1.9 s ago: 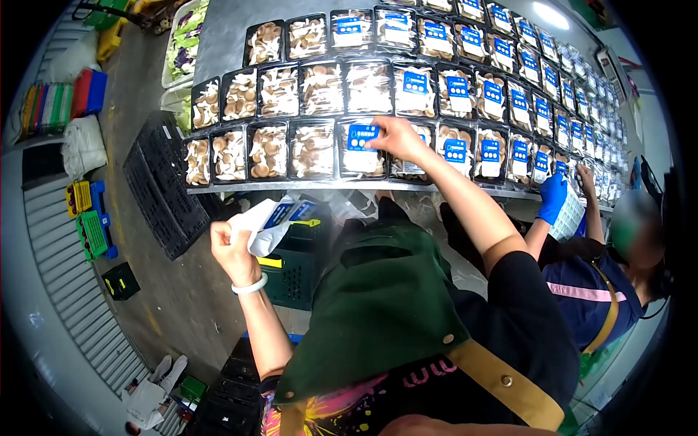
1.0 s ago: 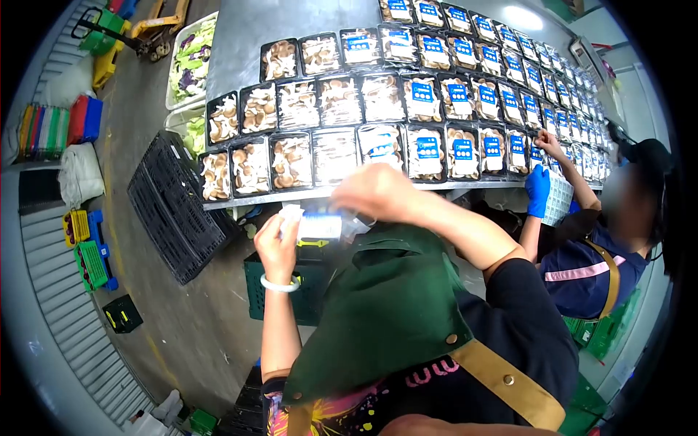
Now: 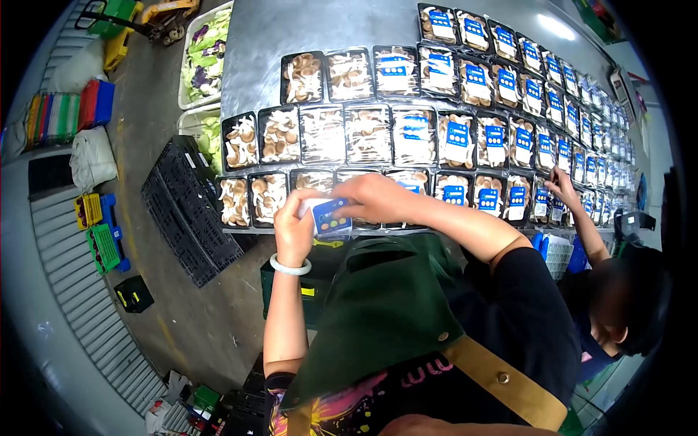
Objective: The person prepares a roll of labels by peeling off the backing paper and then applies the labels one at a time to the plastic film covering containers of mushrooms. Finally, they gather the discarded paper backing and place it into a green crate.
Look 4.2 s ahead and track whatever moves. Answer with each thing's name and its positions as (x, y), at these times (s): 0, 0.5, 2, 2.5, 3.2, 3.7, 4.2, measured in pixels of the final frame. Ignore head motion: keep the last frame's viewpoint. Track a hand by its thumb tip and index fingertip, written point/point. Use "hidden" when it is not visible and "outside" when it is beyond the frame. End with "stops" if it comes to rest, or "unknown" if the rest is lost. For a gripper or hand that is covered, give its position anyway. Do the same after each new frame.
long white label backing strip: (316, 215) (295, 227) (290, 194) (273, 214) (298, 227) (275, 244) (302, 274)
blue and white product label: (332, 217) (365, 132) stops
blue and white product label: hidden hidden (302, 193) (294, 70) (299, 77) stops
blue and white product label: hidden hidden hidden (289, 221) (317, 223) (323, 129) (324, 129)
blue and white product label: hidden hidden hidden hidden hidden (301, 243) (327, 263)
left hand: (313, 208)/(313, 200) (286, 218)/(273, 210) (289, 185)/(284, 173) (259, 213)/(248, 216) (294, 220)/(292, 225) (267, 239)/(259, 229) (296, 262)/(297, 262)
right hand: (340, 220)/(330, 195) (368, 137)/(369, 117) (305, 189)/(294, 171) (295, 72)/(298, 55) (309, 201)/(309, 195) (317, 139)/(319, 119) (310, 267)/(307, 256)

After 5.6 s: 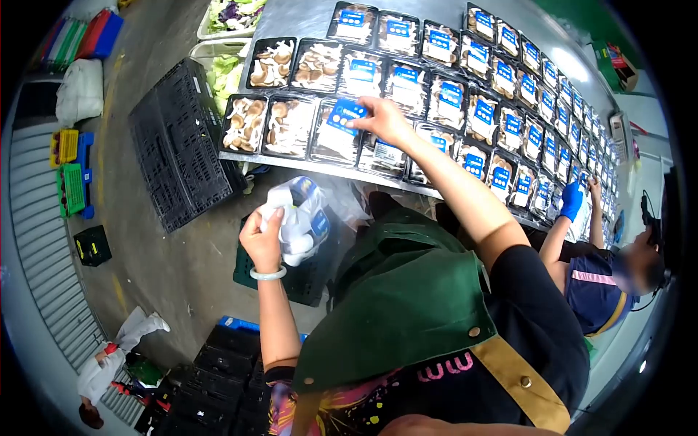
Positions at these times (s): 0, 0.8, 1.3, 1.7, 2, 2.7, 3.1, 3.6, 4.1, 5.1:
long white label backing strip: (292, 216) (274, 212) (258, 196) (285, 180) (311, 174) (267, 179) (260, 177) (267, 179) (229, 179) (240, 159)
blue and white product label: hidden (297, 136) (284, 126) stops
blue and white product label: hidden (289, 200) (259, 184) (292, 180) (307, 176) (324, 51) (311, 65) (317, 60) stops
blue and white product label: hidden hidden hidden hidden hidden (278, 171) (269, 176) (273, 168) (272, 48) (269, 59)
blue and white product label: hidden hidden hidden hidden hidden hidden hidden hidden (235, 189) (245, 160)
left hand: (280, 213)/(274, 215) (261, 211)/(257, 222) (251, 202)/(244, 197) (264, 189)/(264, 166) (285, 166)/(289, 154) (257, 200)/(252, 214) (246, 180)/(244, 167) (255, 166)/(257, 170) (217, 178)/(209, 197) (226, 160)/(227, 147)
right hand: (349, 127)/(355, 112) (303, 131)/(306, 117) (271, 127)/(275, 104) (297, 187)/(277, 170) (311, 173)/(303, 157) (331, 42)/(333, 32) (304, 66)/(306, 45) (275, 160)/(278, 155) (271, 51)/(275, 43) (240, 147)/(228, 134)

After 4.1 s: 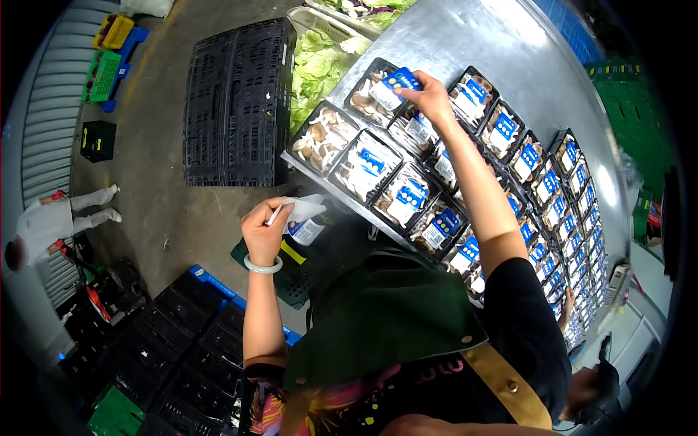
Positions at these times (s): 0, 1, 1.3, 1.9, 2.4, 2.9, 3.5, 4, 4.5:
long white label backing strip: (301, 215) (321, 201) (327, 228) (265, 214) (264, 202) (264, 204) (323, 339) (353, 315) (355, 307)
blue and white product label: (304, 229) (326, 206) (314, 210) (324, 139) (317, 137) (320, 136) (320, 136) (320, 136) hidden
left hand: (289, 206)/(273, 224) (303, 190)/(311, 179) (310, 202)/(298, 207) (259, 222)/(256, 236) (259, 210)/(258, 221) (255, 215)/(262, 230) (292, 330)/(305, 332) (355, 334)/(357, 318) (352, 297)/(355, 297)
right hand: (395, 91)/(401, 82) (327, 192)/(319, 166) (334, 205)/(328, 197) (331, 141)/(338, 134) (326, 136)/(329, 124) (288, 242)/(277, 205) (362, 332)/(354, 323) (375, 328)/(374, 322) (374, 323)/(379, 315)

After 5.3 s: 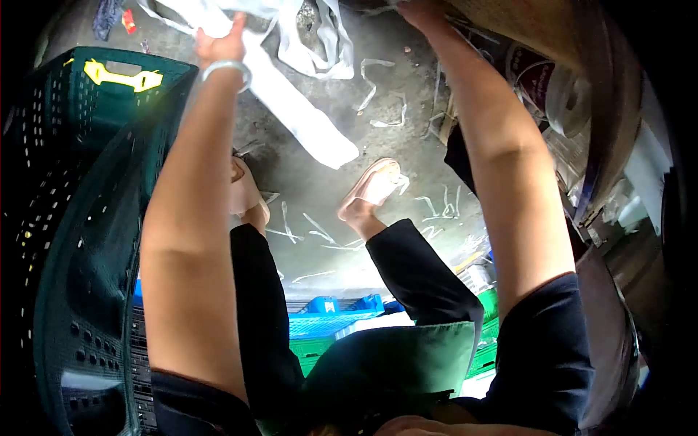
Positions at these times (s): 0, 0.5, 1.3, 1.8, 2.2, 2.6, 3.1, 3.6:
long white label backing strip: (275, 89) (352, 113) outside outside outside outside (507, 399) (537, 377)
left hand: (248, 19)/(204, 29) (327, 131)/(313, 117) unknown
right hand: (394, 12)/(401, 2) (345, 185)/(335, 179) outside unknown

